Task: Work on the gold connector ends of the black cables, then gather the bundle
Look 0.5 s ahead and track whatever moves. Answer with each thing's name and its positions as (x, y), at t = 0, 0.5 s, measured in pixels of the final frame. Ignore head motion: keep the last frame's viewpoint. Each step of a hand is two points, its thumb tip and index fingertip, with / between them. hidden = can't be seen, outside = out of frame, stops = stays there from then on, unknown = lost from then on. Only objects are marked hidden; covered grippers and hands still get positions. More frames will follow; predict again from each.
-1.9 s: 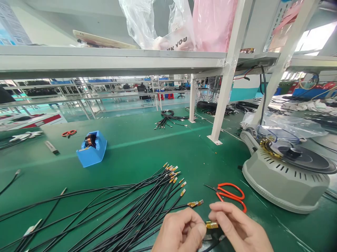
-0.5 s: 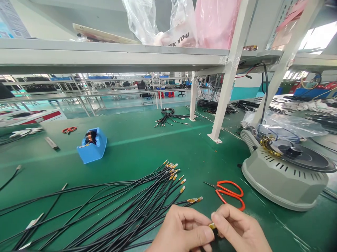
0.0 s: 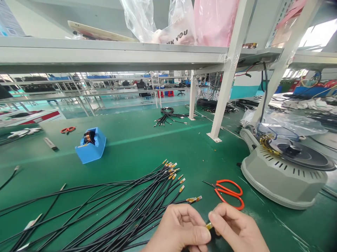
left hand: (215, 235)/(202, 231) (217, 231)/(205, 223)

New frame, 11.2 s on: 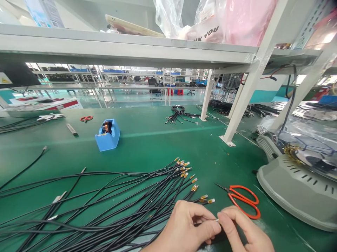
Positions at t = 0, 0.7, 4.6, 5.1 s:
black cable with gold connector: (216, 220) (216, 218) (234, 227) (236, 228)
left hand: (221, 227)/(222, 235) (210, 214)/(211, 228) (224, 224)/(225, 244) (234, 230)/(234, 234)

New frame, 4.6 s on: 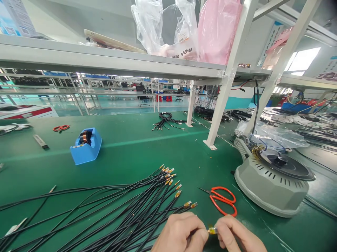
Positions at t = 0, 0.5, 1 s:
left hand: (203, 229)/(204, 250) (212, 234)/(213, 238) (214, 234)/(213, 234)

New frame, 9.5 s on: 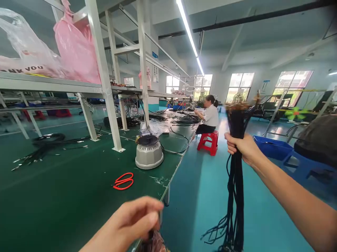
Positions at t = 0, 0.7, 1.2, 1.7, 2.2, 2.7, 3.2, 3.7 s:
bundle of black cables: (236, 175) (166, 146) (156, 133) (180, 133) (165, 132) (158, 132) (152, 132) (155, 123)
left hand: (169, 199)/(169, 196) (172, 113)/(166, 124) (149, 85)/(143, 102) (179, 89)/(173, 105) (170, 84)/(160, 96) (152, 83)/(141, 92) (147, 84)/(138, 92) (144, 70)/(143, 85)
right hand: (221, 134)/(227, 142) (179, 240)/(173, 203) (199, 196)/(201, 200) (209, 198)/(204, 193) (184, 209)/(184, 208) (203, 191)/(202, 188) (202, 197)/(196, 193) (176, 205)/(174, 203)

